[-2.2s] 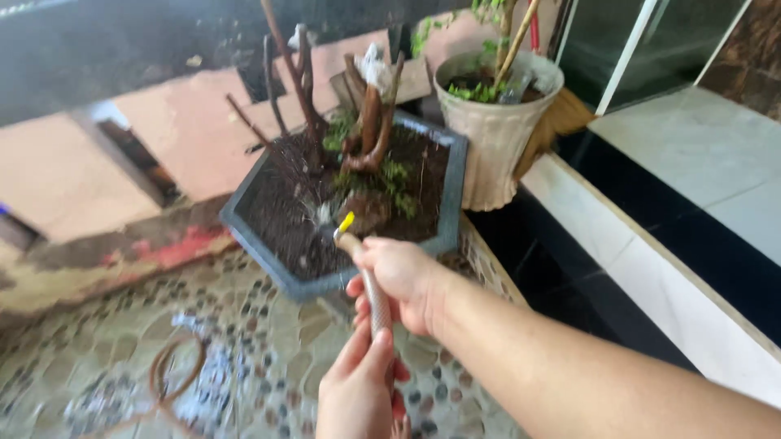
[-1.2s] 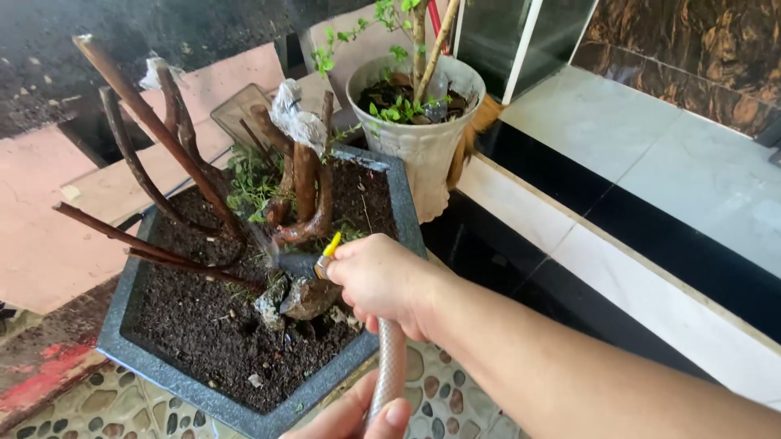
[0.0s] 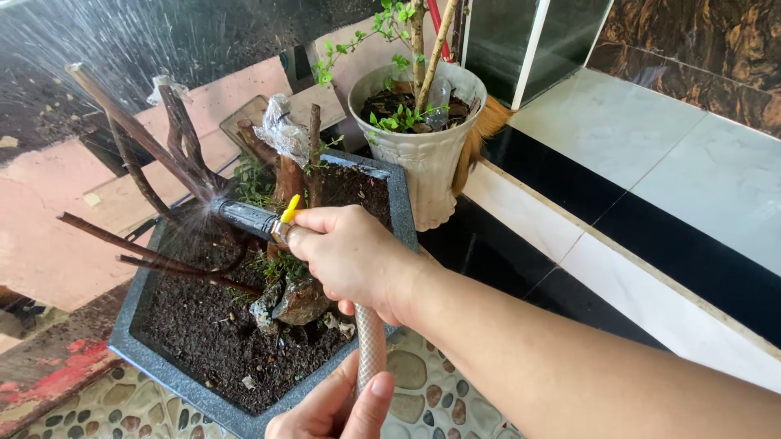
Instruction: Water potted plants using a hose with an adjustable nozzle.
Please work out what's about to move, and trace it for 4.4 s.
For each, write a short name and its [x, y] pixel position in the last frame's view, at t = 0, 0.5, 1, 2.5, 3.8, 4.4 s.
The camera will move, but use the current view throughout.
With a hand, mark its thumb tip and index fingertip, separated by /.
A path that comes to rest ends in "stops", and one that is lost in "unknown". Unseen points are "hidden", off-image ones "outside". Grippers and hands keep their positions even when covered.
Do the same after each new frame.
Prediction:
garden hose with black spray nozzle: [371, 339] [383, 347] [408, 366] [300, 319] [289, 330] [285, 338]
left hand: [383, 376]/[361, 348] [394, 383]/[370, 356] [411, 393]/[389, 369] [294, 358]/[303, 343] [292, 369]/[302, 347] [291, 376]/[296, 353]
right hand: [290, 239]/[277, 251] [308, 252]/[289, 256] [347, 289]/[339, 303] [268, 247]/[265, 254] [254, 253]/[251, 261] [247, 259]/[241, 267]

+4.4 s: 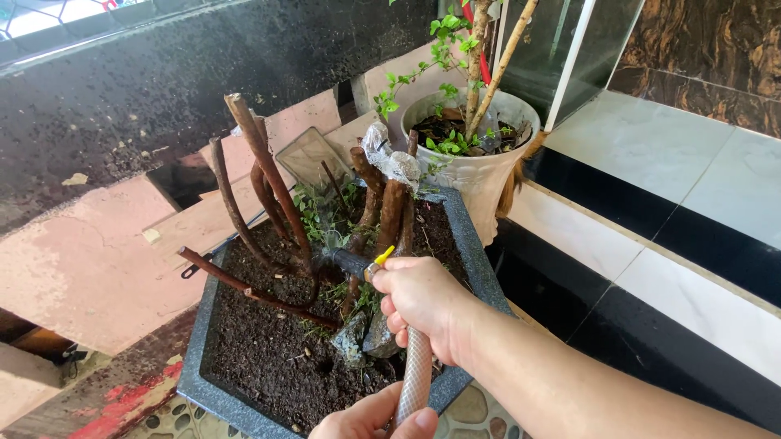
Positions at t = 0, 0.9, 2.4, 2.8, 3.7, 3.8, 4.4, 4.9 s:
garden hose with black spray nozzle: [417, 361] [439, 371] [537, 384] [540, 418] [549, 280] [542, 265] [501, 201] [473, 188]
left hand: [429, 401]/[412, 378] [455, 415]/[441, 400] [576, 432]/[550, 434] outside [592, 293]/[574, 304] [580, 273]/[559, 278] [517, 211]/[508, 211] [491, 190]/[486, 199]
right hand: [375, 278]/[369, 286] [393, 287]/[391, 298] [465, 312]/[469, 321] [479, 366]/[482, 373] [489, 261]/[497, 267] [486, 248]/[497, 258] [456, 186]/[462, 189] [430, 190]/[443, 191]

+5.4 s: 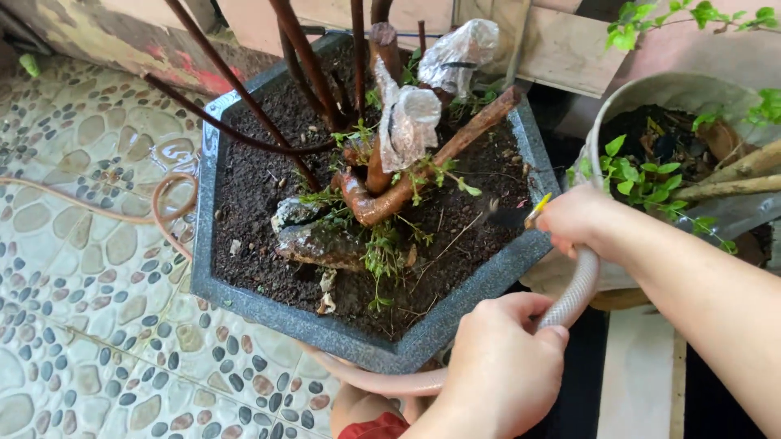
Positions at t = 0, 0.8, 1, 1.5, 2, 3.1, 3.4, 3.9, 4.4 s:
garden hose with black spray nozzle: [578, 287] [584, 300] [581, 288] [564, 259] [544, 272] [474, 390] outside outside outside
left hand: [563, 328]/[555, 309] [566, 341]/[564, 314] [560, 324]/[558, 301] [549, 296]/[545, 271] [526, 305]/[524, 298] outside/[427, 415] outside outside outside
right hand: [540, 221]/[551, 240] [537, 243]/[539, 252] [539, 230]/[541, 237] [521, 200]/[528, 208] [505, 214]/[507, 225] [467, 295]/[463, 304] [427, 325]/[421, 328] [415, 348]/[402, 349] [435, 327]/[424, 323]

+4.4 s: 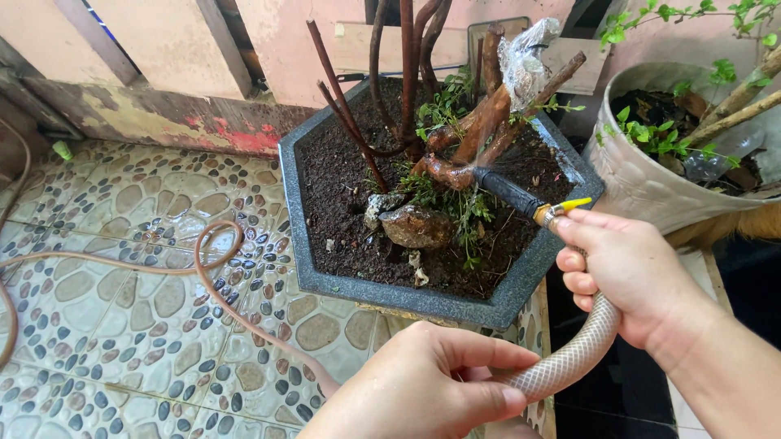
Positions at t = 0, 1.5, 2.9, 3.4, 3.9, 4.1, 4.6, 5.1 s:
garden hose with black spray nozzle: [583, 350] [531, 339] [582, 375] [537, 349] [556, 343] [588, 360] [580, 349] [615, 302]
left hand: [516, 405]/[534, 376] [490, 394]/[494, 368] outside/[537, 397] [515, 395]/[505, 362] [531, 400]/[525, 363] [553, 425]/[549, 379] [555, 395]/[554, 361] [591, 352]/[586, 320]
right hand: [561, 223]/[548, 228] [509, 241]/[497, 248] [535, 269]/[526, 279] [508, 278]/[516, 297] [508, 253]/[502, 263] [522, 257]/[515, 271] [536, 265]/[537, 273] [549, 221]/[542, 214]

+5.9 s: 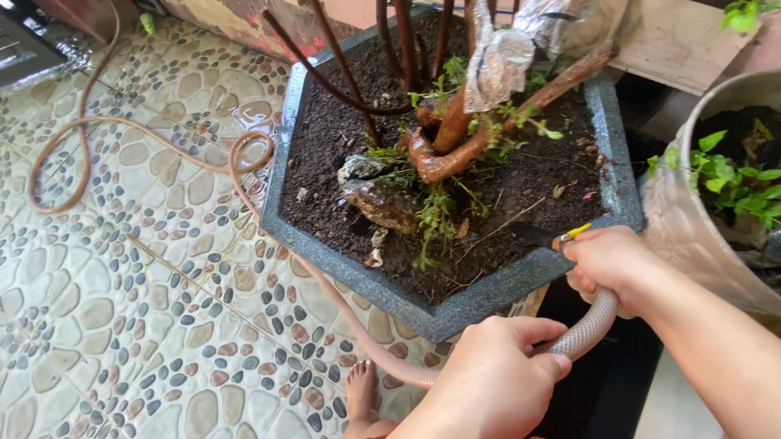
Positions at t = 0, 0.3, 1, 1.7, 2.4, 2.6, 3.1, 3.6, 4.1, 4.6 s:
garden hose with black spray nozzle: [591, 326] [612, 324] [587, 336] [541, 359] [349, 308] [315, 293] [328, 332] [307, 262] [317, 275] [341, 278]
left hand: [566, 362]/[565, 333] [594, 356]/[593, 335] [580, 384]/[575, 355] [507, 397]/[510, 375] [278, 336]/[308, 316] [243, 314]/[270, 292] [249, 349]/[287, 327] [228, 293]/[265, 268] [236, 309]/[278, 281] [260, 333]/[302, 292]
right hand: [563, 247]/[564, 248] [593, 247]/[596, 265] [556, 266]/[560, 274] [516, 292]/[514, 293] [362, 250]/[363, 256] [335, 232]/[337, 238] [356, 266]/[358, 275] [337, 188]/[335, 191] [362, 184]/[359, 186] [378, 152]/[371, 153]

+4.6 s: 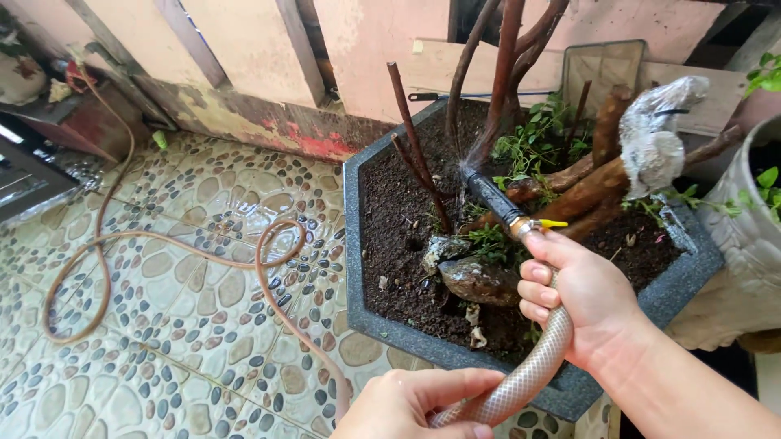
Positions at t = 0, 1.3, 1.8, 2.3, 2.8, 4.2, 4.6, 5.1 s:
garden hose with black spray nozzle: [541, 362] outside outside outside [561, 400] [380, 263] [395, 252] [377, 285]
left hand: [485, 436]/[494, 383] outside outside outside outside/[523, 427] [320, 272]/[330, 268] [334, 249]/[348, 241] [298, 280]/[323, 272]
right hand: [531, 235]/[522, 237] [758, 297]/[765, 303] outside [665, 322]/[674, 329] [524, 292]/[531, 296] [398, 229]/[405, 234] [428, 220]/[431, 226] [424, 257]/[425, 264]

